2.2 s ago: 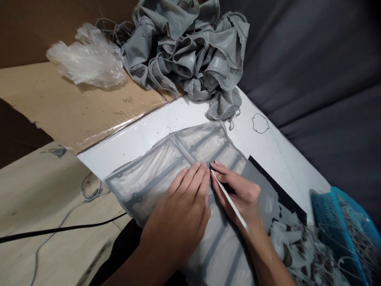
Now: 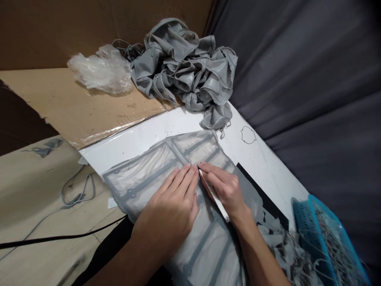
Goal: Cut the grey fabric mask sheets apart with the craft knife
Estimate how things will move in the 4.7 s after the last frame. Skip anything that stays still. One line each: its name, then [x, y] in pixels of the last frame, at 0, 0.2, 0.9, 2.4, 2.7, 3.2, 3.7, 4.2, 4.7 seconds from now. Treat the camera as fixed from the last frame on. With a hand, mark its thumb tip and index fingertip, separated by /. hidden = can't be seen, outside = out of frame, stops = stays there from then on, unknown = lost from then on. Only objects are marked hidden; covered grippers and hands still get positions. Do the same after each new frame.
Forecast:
white-handled craft knife: [213, 195] [213, 194] [222, 186] [220, 177] [209, 168] [209, 171] [210, 170] [202, 177] [208, 166]
left hand: [195, 195]/[199, 172] [195, 194]/[199, 172] [196, 196]/[199, 171] [194, 190]/[197, 168] [185, 178]/[187, 157] stops
right hand: [205, 175]/[197, 181] [204, 173]/[198, 181] [204, 174]/[204, 178] [204, 166]/[201, 169] [193, 161]/[192, 163] [194, 161]/[191, 164] [193, 161]/[191, 164] [193, 161]/[186, 167] [195, 152]/[194, 160]

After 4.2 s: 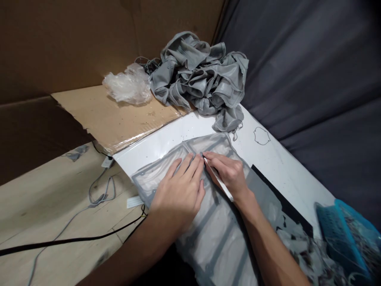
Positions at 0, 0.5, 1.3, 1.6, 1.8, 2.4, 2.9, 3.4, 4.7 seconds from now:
white-handled craft knife: [218, 179] [224, 168] [224, 171] [219, 178] [217, 178] [226, 165] [226, 170] [224, 172] [227, 172]
right hand: [208, 163]/[202, 168] [210, 154]/[210, 162] [208, 162]/[207, 167] [208, 163]/[204, 169] [207, 160]/[202, 165] [212, 152]/[214, 161] [207, 161]/[207, 164] stops

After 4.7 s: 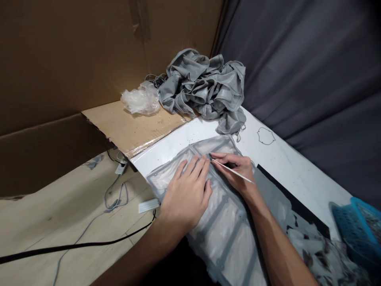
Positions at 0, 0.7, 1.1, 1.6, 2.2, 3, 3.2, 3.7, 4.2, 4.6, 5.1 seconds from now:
white-handled craft knife: [232, 171] [232, 170] [229, 171] [230, 167] [228, 164] [230, 164] [230, 166] [228, 165] [218, 175] [223, 167] [228, 166]
right hand: [214, 162]/[214, 166] [213, 161]/[213, 166] [213, 163]/[213, 170] [211, 160]/[215, 169] [210, 152]/[209, 157] [214, 159]/[213, 162] [213, 159]/[211, 160] [212, 159]/[210, 162] [211, 160]/[205, 166] [213, 156]/[210, 163] [212, 158]/[212, 163]

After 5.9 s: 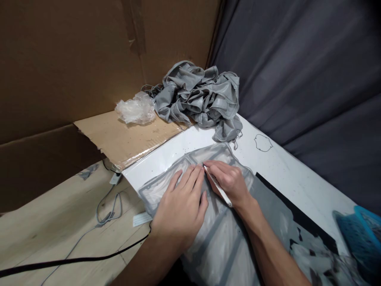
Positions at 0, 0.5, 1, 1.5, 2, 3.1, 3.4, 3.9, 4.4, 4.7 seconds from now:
white-handled craft knife: [218, 186] [218, 180] [223, 170] [214, 160] [214, 162] [210, 154] [228, 156] [344, 244] outside [370, 231]
left hand: [204, 190]/[205, 170] [205, 190]/[206, 170] [206, 190]/[206, 170] [195, 176]/[194, 157] [195, 174]/[194, 156] [195, 176]/[194, 157] [196, 177]/[193, 157] [195, 178]/[195, 161] [292, 177]/[284, 167] [356, 189]/[344, 173]
right hand: [207, 171]/[202, 175] [209, 166]/[206, 173] [206, 161]/[205, 166] [197, 155]/[197, 159] [197, 157]/[196, 160] [198, 147]/[199, 153] [208, 147]/[210, 154] [296, 214]/[293, 219] [372, 245]/[363, 239] [333, 219]/[326, 215]

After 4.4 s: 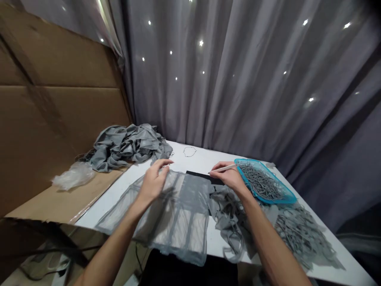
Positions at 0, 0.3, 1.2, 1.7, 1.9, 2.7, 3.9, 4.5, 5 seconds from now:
white-handled craft knife: [223, 168] [220, 169] [210, 179] [212, 183] [212, 184] [212, 183] [210, 186] [211, 184] [210, 183]
left hand: [168, 167]/[172, 164] [200, 158]/[201, 153] [199, 200]/[203, 195] [198, 200]/[203, 188] stops
right hand: [209, 174]/[211, 173] [208, 173]/[209, 173] [200, 179]/[202, 180] [202, 180]/[203, 183] [202, 181]/[204, 184] [202, 182]/[203, 184] [202, 181]/[201, 185] stops

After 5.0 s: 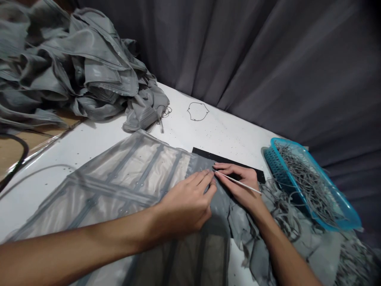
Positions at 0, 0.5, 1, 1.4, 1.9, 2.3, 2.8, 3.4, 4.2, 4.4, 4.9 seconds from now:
white-handled craft knife: [238, 182] [237, 181] [234, 189] [239, 177] [222, 163] [222, 174] [221, 180] [215, 182] [218, 173] [219, 175] [214, 183]
left hand: [209, 202]/[216, 182] [208, 203]/[215, 183] [211, 205]/[216, 183] [209, 203]/[216, 183] [213, 208]/[212, 186] [188, 191]/[198, 173] [187, 193]/[199, 175] [190, 193]/[199, 175] [186, 192]/[198, 174] stops
right hand: [218, 173]/[217, 176] [218, 173]/[218, 176] [219, 175]/[214, 178] [220, 167]/[221, 171] [199, 164]/[201, 165] [203, 168]/[202, 170] [204, 170]/[203, 176] [203, 169]/[198, 171] [200, 168]/[198, 169] [200, 169]/[199, 171] [200, 169]/[196, 175]

